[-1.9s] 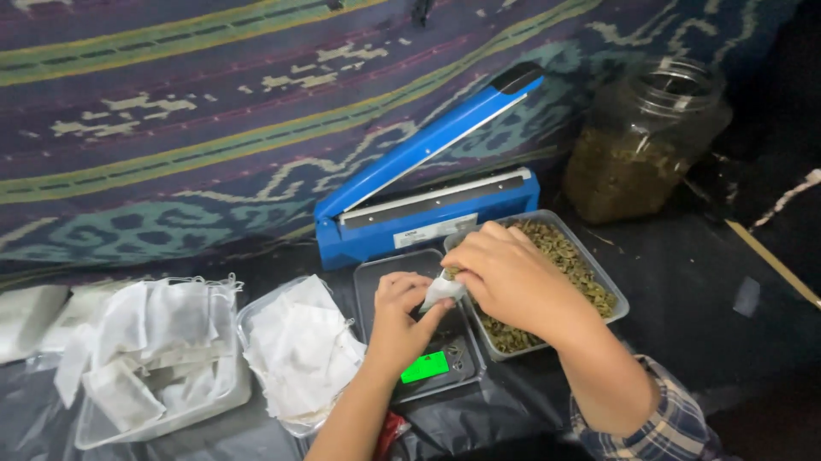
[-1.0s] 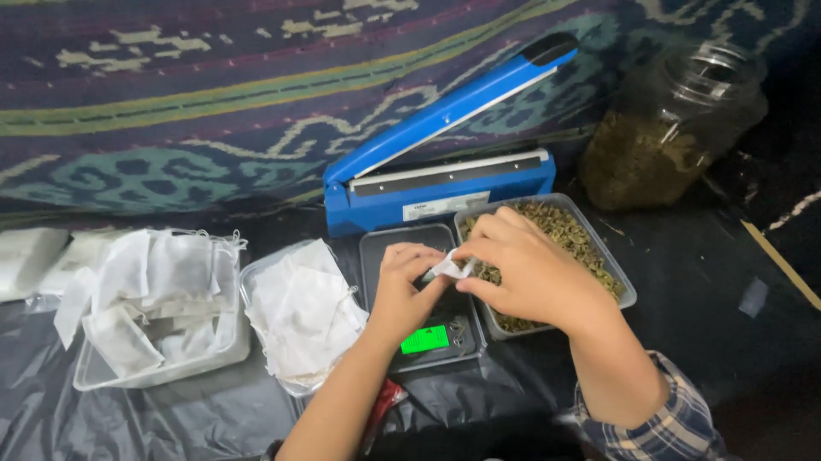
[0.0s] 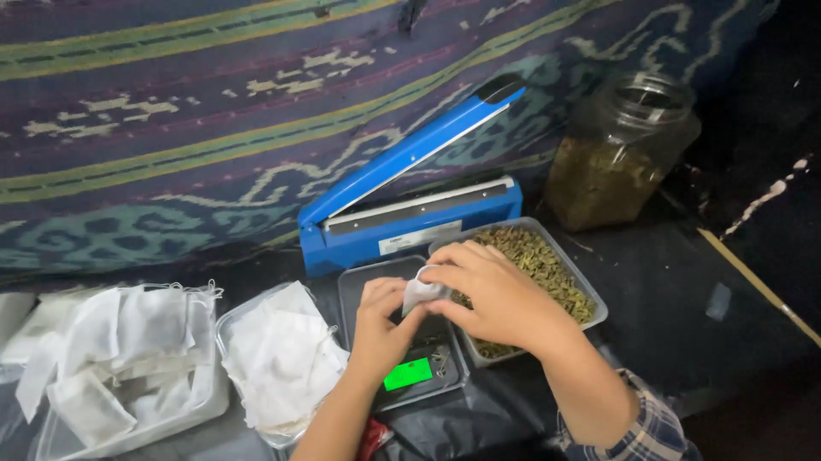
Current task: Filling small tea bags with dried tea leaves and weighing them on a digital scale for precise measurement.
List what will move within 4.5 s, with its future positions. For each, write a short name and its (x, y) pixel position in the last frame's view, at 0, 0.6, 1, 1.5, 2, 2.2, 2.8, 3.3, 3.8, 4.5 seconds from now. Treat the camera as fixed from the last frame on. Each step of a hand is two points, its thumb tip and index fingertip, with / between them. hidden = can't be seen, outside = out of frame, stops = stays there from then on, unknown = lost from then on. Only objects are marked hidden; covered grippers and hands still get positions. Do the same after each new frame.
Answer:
small white tea bag: (422, 292) (423, 302) (423, 299) (431, 307) (433, 297) (433, 299) (425, 303) stops
right hand: (431, 305)/(420, 284) (435, 301)/(430, 300) (434, 300)/(441, 303) (493, 314)/(494, 292) (492, 280)/(490, 275) (476, 276)/(473, 277) (448, 295)/(456, 295) (448, 302)/(449, 299) (438, 288)/(436, 296) (439, 274)/(433, 284)

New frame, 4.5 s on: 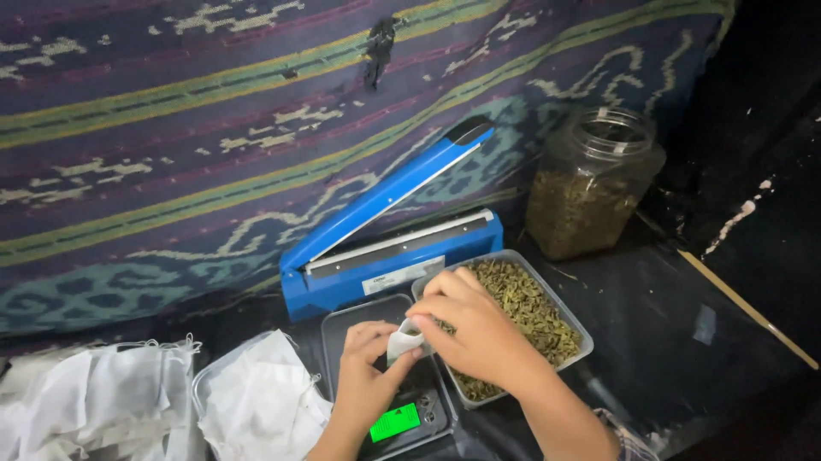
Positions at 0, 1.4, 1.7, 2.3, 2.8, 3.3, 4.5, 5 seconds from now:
left hand: (419, 352)/(415, 339) (419, 350)/(415, 335) (420, 350)/(415, 338) (421, 352)/(410, 343) (423, 357)/(410, 340) (421, 357)/(407, 342) (433, 372)/(393, 313) (429, 363)/(407, 354)
right hand: (417, 317)/(413, 327) (414, 318)/(413, 322) (415, 329)/(416, 335) (418, 323)/(407, 324) (433, 327)/(437, 335) (423, 342)/(429, 349) (431, 339)/(430, 342) (430, 338)/(435, 344)

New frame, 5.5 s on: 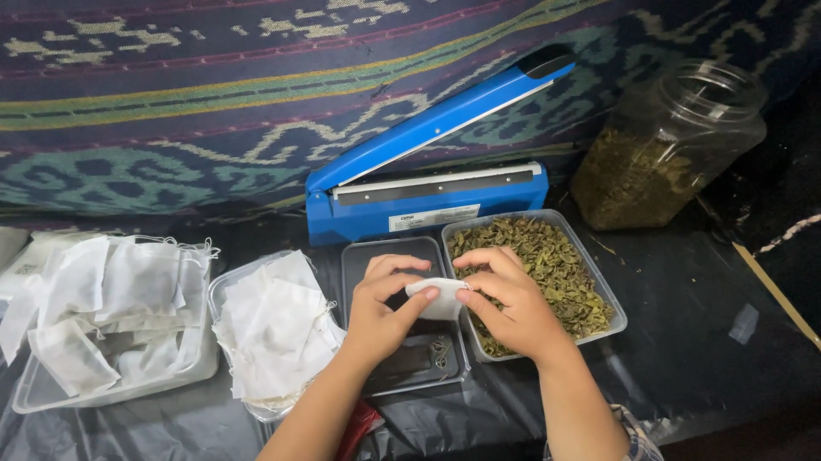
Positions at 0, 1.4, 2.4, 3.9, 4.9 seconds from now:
left hand: (437, 290)/(430, 292) (451, 312)/(443, 293) (443, 305)/(434, 292) (450, 310)/(442, 300) (456, 313)/(448, 286)
right hand: (457, 288)/(460, 299) (472, 279)/(464, 287) (497, 268)/(491, 268) (442, 294)/(438, 289) (449, 290)/(452, 295)

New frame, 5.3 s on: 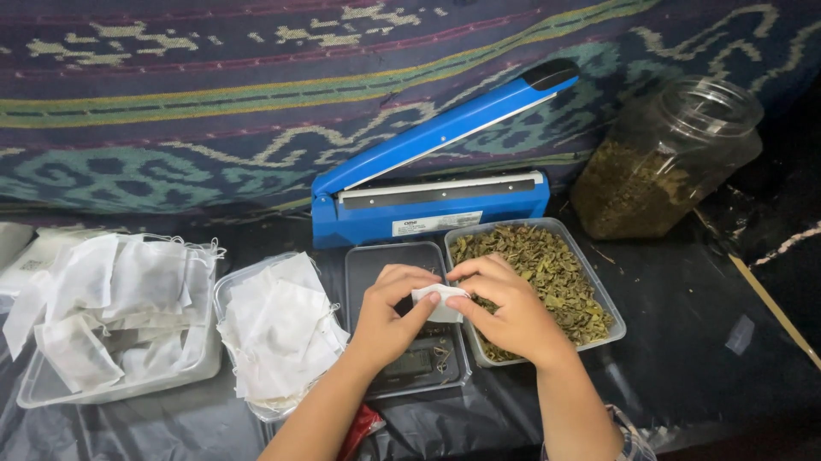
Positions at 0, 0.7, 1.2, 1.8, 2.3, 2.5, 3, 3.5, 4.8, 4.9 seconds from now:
small white tea bag: (441, 302) (435, 307) (409, 294) stops
left hand: (440, 294)/(443, 291) (429, 281)/(423, 299) (393, 265)/(400, 288) (390, 264)/(394, 290) (391, 261)/(392, 291) (392, 261)/(395, 291) (398, 266)/(392, 257) (400, 272)/(395, 262) (409, 306)/(391, 258) (408, 303)/(378, 251)
right hand: (451, 296)/(455, 305) (455, 284)/(456, 295) (441, 352)/(456, 358) (447, 355)/(454, 362) (469, 329)/(477, 336) (499, 308)/(509, 309) (414, 361)/(415, 356) (469, 312)/(468, 317) (481, 298)/(476, 298) (477, 300)/(475, 290)

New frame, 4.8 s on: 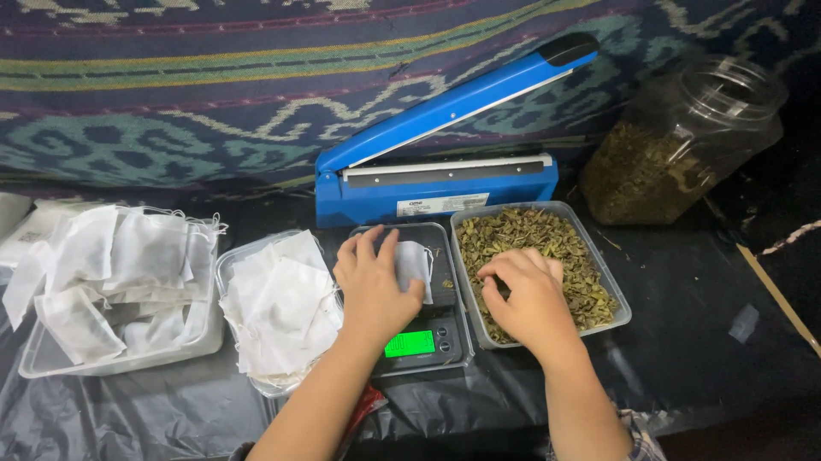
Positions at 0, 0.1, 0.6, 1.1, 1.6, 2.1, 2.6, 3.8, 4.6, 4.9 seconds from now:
small white tea bag: (409, 271) (409, 271) (425, 252) (437, 270) (443, 273) (444, 273) (442, 271) (435, 275) (432, 280) (431, 284)
left hand: (413, 285)/(396, 237) (413, 282)/(384, 230) (427, 275)/(414, 233) (433, 284)/(437, 263) (430, 280)/(441, 260) (433, 282)/(442, 264) (433, 284)/(441, 263) (441, 284)/(446, 264) (431, 261)/(443, 252) (435, 265)/(445, 258)
right hand: (488, 279)/(482, 279) (483, 281)/(481, 272) (486, 278)/(484, 270) (481, 285)/(486, 264) (492, 271)/(491, 268) (513, 253)/(510, 251) (466, 264)/(462, 264) (446, 269)/(447, 274) (449, 277)/(443, 264) (453, 272)/(448, 274)

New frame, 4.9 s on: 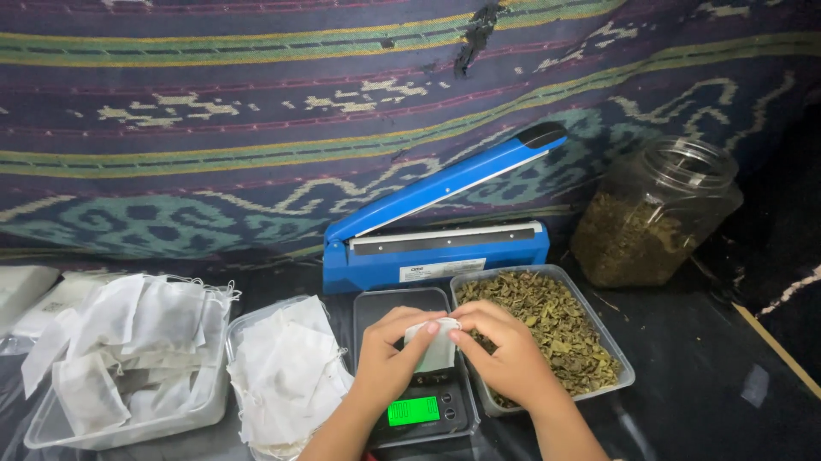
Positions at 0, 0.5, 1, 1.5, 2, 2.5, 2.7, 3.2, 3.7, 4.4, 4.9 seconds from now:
small white tea bag: (432, 344) (438, 337) (407, 330) (407, 330) (407, 330) (407, 330) (407, 330) (425, 324) (440, 348) (440, 348) (443, 341)
left hand: (437, 326)/(446, 319) (443, 336)/(441, 314) (413, 319)/(386, 281) (380, 306)/(363, 284) (387, 307)/(392, 303) (395, 310)/(402, 306) (401, 316)/(397, 297) (421, 328)/(418, 314) (449, 348)/(450, 329) (442, 340)/(444, 337) (441, 338)/(440, 321)
right hand: (453, 333)/(449, 335) (462, 328)/(459, 330) (463, 325)/(459, 311) (477, 311)/(475, 310) (474, 316)/(471, 318) (469, 319)/(468, 320) (469, 321)/(468, 321) (464, 324)/(462, 317) (455, 337)/(455, 338) (466, 329)/(458, 328) (472, 325)/(461, 325)

